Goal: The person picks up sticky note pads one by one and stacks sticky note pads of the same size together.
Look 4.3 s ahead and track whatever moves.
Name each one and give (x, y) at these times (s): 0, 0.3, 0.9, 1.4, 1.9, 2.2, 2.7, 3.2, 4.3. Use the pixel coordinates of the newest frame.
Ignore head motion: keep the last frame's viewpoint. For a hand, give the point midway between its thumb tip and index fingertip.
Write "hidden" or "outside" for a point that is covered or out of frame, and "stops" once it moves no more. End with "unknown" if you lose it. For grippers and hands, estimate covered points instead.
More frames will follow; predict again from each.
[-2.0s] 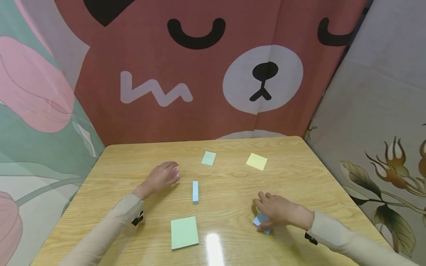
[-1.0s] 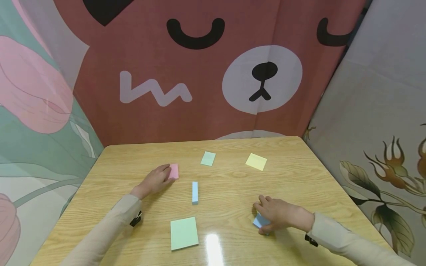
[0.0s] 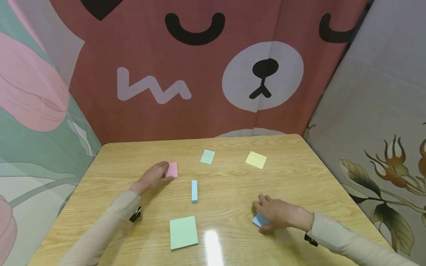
wide blue sticky note pad: (263, 221) (262, 221) (261, 220) (258, 217) (252, 213) (249, 212) (244, 208) (237, 204) (220, 194)
right hand: (259, 221) (259, 220) (260, 220) (256, 217) (248, 211) (245, 210) (241, 207) (234, 203) (217, 194)

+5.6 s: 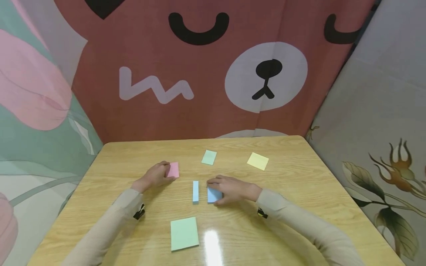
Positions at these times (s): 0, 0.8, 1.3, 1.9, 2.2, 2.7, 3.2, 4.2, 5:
left hand: (172, 178) (172, 178) (172, 178) (172, 178) (172, 178) (172, 178) (172, 178) (175, 171) (178, 172)
right hand: (211, 195) (218, 192) stops

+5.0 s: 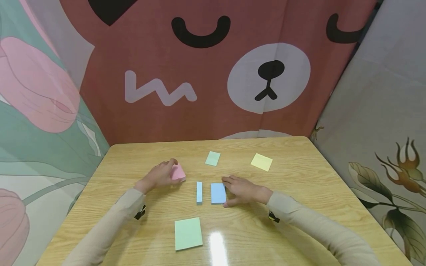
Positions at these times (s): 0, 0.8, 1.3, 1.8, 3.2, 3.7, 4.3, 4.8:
pink sticky note pad: (178, 172) (188, 172) (199, 176) (209, 181) (216, 187) (218, 189) stops
left hand: (182, 173) (192, 174) (202, 179) (213, 183) (220, 190) (221, 192) stops

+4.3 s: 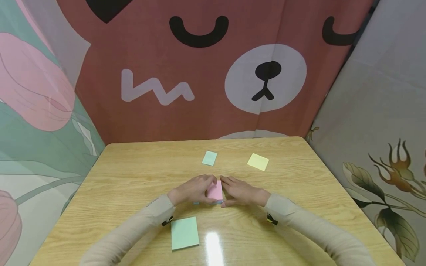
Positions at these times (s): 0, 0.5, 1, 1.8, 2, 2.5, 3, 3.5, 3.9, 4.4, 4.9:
right hand: (222, 194) (222, 194) (222, 194) (222, 194) (222, 194) (222, 194) (224, 192) (223, 188) (228, 179) (223, 171) (218, 166)

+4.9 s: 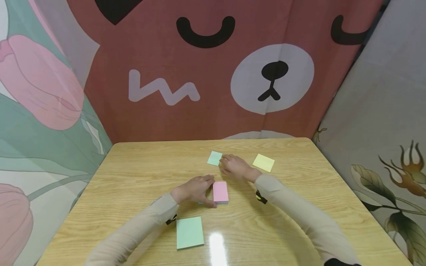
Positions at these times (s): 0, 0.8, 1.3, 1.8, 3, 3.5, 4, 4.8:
right hand: (223, 166) (219, 158) (219, 160) stops

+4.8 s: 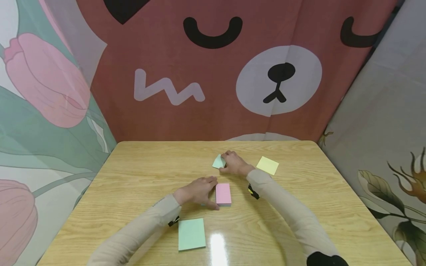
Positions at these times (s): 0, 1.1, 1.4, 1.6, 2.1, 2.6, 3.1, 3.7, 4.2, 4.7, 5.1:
small green sticky note pad: (220, 162) (223, 163) (225, 165) (225, 168) (226, 176) (224, 185) (224, 190) stops
right hand: (222, 163) (226, 164) (228, 167) (228, 170) (228, 178) (226, 188) (226, 192) stops

